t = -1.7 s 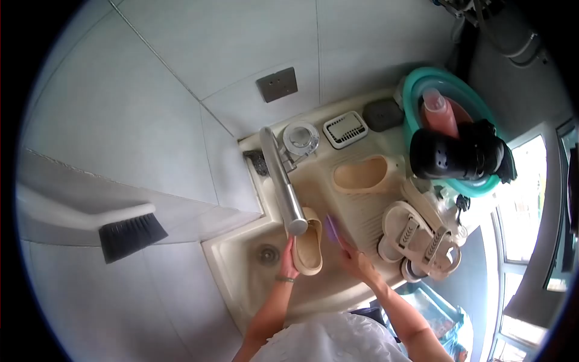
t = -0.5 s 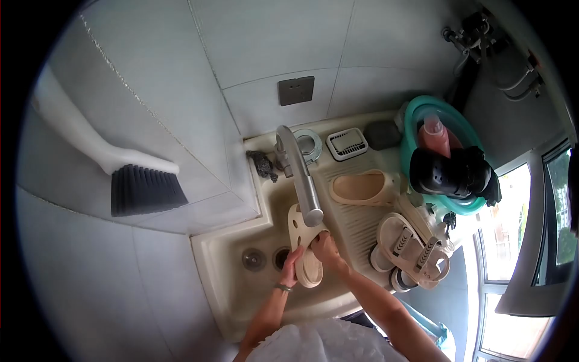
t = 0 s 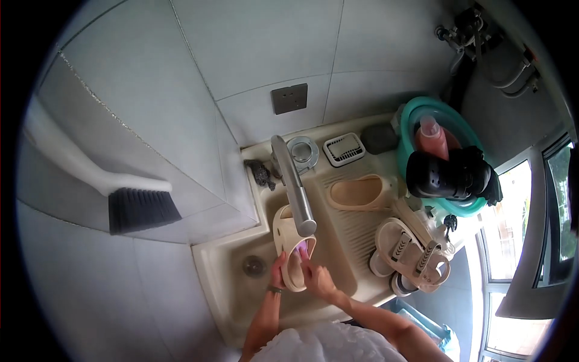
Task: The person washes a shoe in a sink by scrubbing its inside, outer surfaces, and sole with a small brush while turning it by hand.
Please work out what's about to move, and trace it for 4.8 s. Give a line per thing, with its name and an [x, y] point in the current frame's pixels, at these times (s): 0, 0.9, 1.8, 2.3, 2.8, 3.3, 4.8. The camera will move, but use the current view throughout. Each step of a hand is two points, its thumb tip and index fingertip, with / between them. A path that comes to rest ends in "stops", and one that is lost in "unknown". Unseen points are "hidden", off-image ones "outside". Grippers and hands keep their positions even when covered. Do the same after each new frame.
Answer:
beige slide sandal: [292, 247] [298, 246] [303, 254] [292, 251] [297, 247] [303, 253] [316, 251]
small purple scrub brush: [303, 252] [311, 254] [313, 236] [296, 230] [318, 229] [318, 221] [305, 240]
left hand: [283, 253]/[295, 247] [302, 252]/[298, 240] [309, 269]/[295, 242] [296, 268]/[283, 239] [305, 275]/[302, 257] [295, 233]/[287, 222] [293, 234]/[291, 225]
right hand: [303, 263]/[302, 254] [327, 274]/[322, 259] [316, 253]/[313, 238] [305, 256]/[301, 240] [313, 231]/[308, 225] [321, 246]/[321, 232] [306, 260]/[307, 245]

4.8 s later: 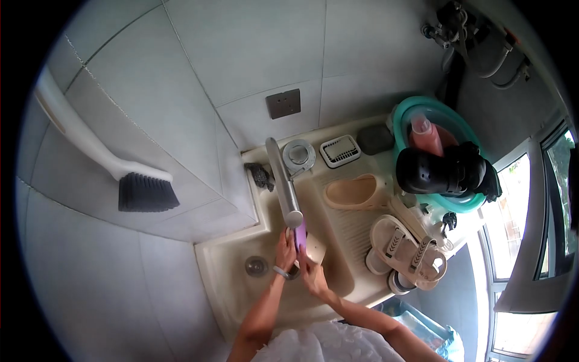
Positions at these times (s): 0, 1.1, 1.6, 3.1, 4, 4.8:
beige slide sandal: [313, 249] [304, 263] [302, 262] hidden [304, 238] hidden
small purple scrub brush: [301, 238] [305, 225] [301, 233] [307, 231] [324, 229] [309, 220]
left hand: [291, 232]/[289, 224] [302, 241]/[299, 228] [297, 237]/[297, 231] [307, 231]/[304, 224] [304, 233]/[310, 218] [305, 233]/[298, 220]
right hand: [303, 257]/[303, 242] [307, 242]/[306, 233] [302, 241]/[300, 236] [308, 249]/[308, 232] [338, 244]/[332, 245] [310, 241]/[310, 230]

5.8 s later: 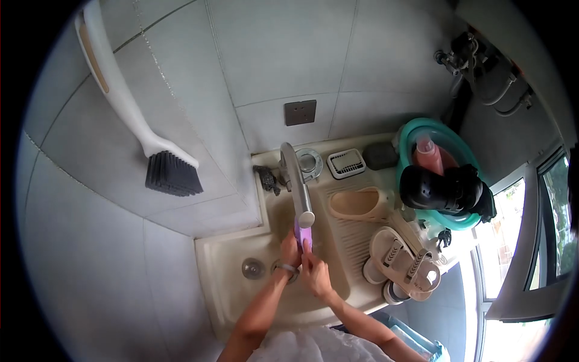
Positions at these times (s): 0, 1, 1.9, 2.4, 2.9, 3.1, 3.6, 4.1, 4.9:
beige slide sandal: hidden [286, 244] [304, 246] [297, 243] [297, 242] [290, 236] [294, 245] [297, 245] [289, 241]
small purple scrub brush: [304, 235] [305, 240] [330, 230] [308, 241] [308, 234] [300, 243] [308, 233] [313, 248] [301, 223]
left hand: [304, 234]/[299, 225] [280, 243]/[276, 236] [295, 240]/[295, 242] [292, 229]/[301, 227] [289, 230]/[298, 227] [282, 226]/[293, 223] [313, 259]/[308, 256] [294, 235]/[302, 235] [286, 229]/[292, 233]
right hand: [306, 252]/[306, 239] [310, 253]/[309, 245] [334, 254]/[335, 241] [315, 265]/[312, 251] [315, 252]/[313, 237] [308, 265]/[304, 257] [313, 241]/[313, 243] [320, 269]/[317, 258] [309, 253]/[308, 240]

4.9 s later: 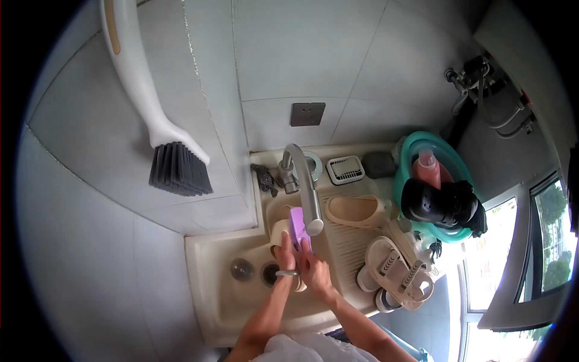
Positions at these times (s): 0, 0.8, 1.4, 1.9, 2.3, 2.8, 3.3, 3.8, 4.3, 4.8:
beige slide sandal: [284, 244] [288, 246] [288, 258] [290, 252] [294, 254] [290, 247] [281, 256] [273, 263] [283, 264] [289, 276]
small purple scrub brush: [299, 227] [300, 217] [299, 222] [297, 222] [306, 229] [317, 237] [297, 228] [293, 225] [317, 235] [301, 252]
left hand: [282, 233]/[287, 237] [287, 235]/[296, 244] [283, 235]/[290, 239] [281, 225]/[290, 229] [288, 228]/[292, 229] [290, 241]/[294, 234] [299, 275]/[295, 256] [274, 284]/[273, 276] [270, 269]/[268, 258] [292, 281]/[295, 273]
right hand: [305, 258]/[305, 245] [307, 243]/[307, 245] [309, 250]/[307, 247] [308, 253]/[307, 239] [309, 246]/[310, 246] [305, 241]/[318, 223] [296, 254]/[306, 236] [294, 256]/[305, 231] [311, 252]/[320, 232] [303, 264]/[301, 262]

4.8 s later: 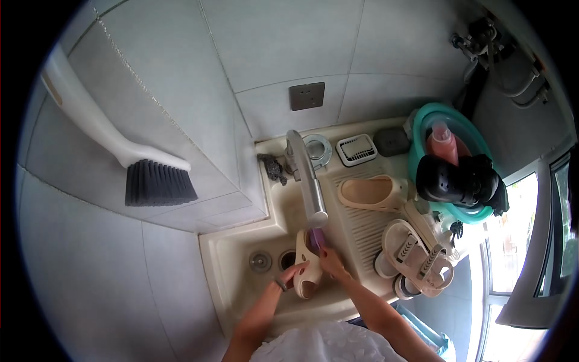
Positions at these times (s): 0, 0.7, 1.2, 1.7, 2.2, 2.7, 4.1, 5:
beige slide sandal: [307, 264] [314, 269] [310, 264] [306, 259] [309, 259] [311, 255] [304, 234] [298, 245]
small purple scrub brush: [318, 239] [321, 229] [317, 232] [313, 227] [310, 219] hidden [312, 226] [314, 226]
left hand: [309, 270]/[312, 261] [320, 268]/[306, 237] [317, 265]/[303, 232] [313, 265]/[302, 231] [313, 269]/[303, 234] [315, 270]/[303, 235] [311, 233]/[303, 219] [301, 263]/[295, 240]
right hand: [320, 251]/[319, 250] [322, 250]/[319, 239] [323, 246]/[321, 235] [319, 257]/[316, 239] [322, 231]/[320, 223] [329, 229]/[328, 223] [317, 250]/[315, 236] [318, 245]/[315, 239]

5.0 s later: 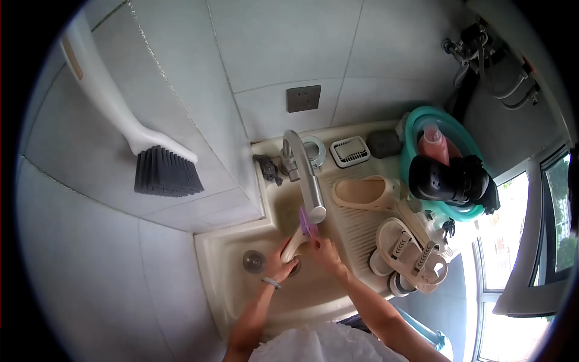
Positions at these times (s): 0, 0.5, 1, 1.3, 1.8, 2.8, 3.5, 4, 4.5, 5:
beige slide sandal: [294, 244] [301, 238] [307, 248] [291, 247] [285, 254] [287, 253] [309, 254] [316, 263] [306, 232] [310, 248]
small purple scrub brush: [308, 225] [293, 238] [328, 238] [320, 235] [309, 225] [313, 222] [333, 210] [328, 261] [320, 239] [305, 211]
left hand: [297, 262]/[291, 239] [293, 256]/[284, 238] [310, 236]/[303, 216] [320, 244]/[297, 220] [305, 245]/[301, 240] [306, 246]/[303, 230] [306, 266]/[314, 252] [312, 272]/[322, 268] [291, 238]/[298, 229] [299, 241]/[316, 240]
right hand: [313, 244]/[310, 239] [301, 258]/[298, 248] [327, 245]/[324, 243] [325, 251]/[320, 252] [314, 253]/[311, 241] [318, 238]/[317, 238] [340, 232]/[335, 219] [334, 265]/[327, 263] [317, 247]/[319, 230] [314, 255]/[314, 244]

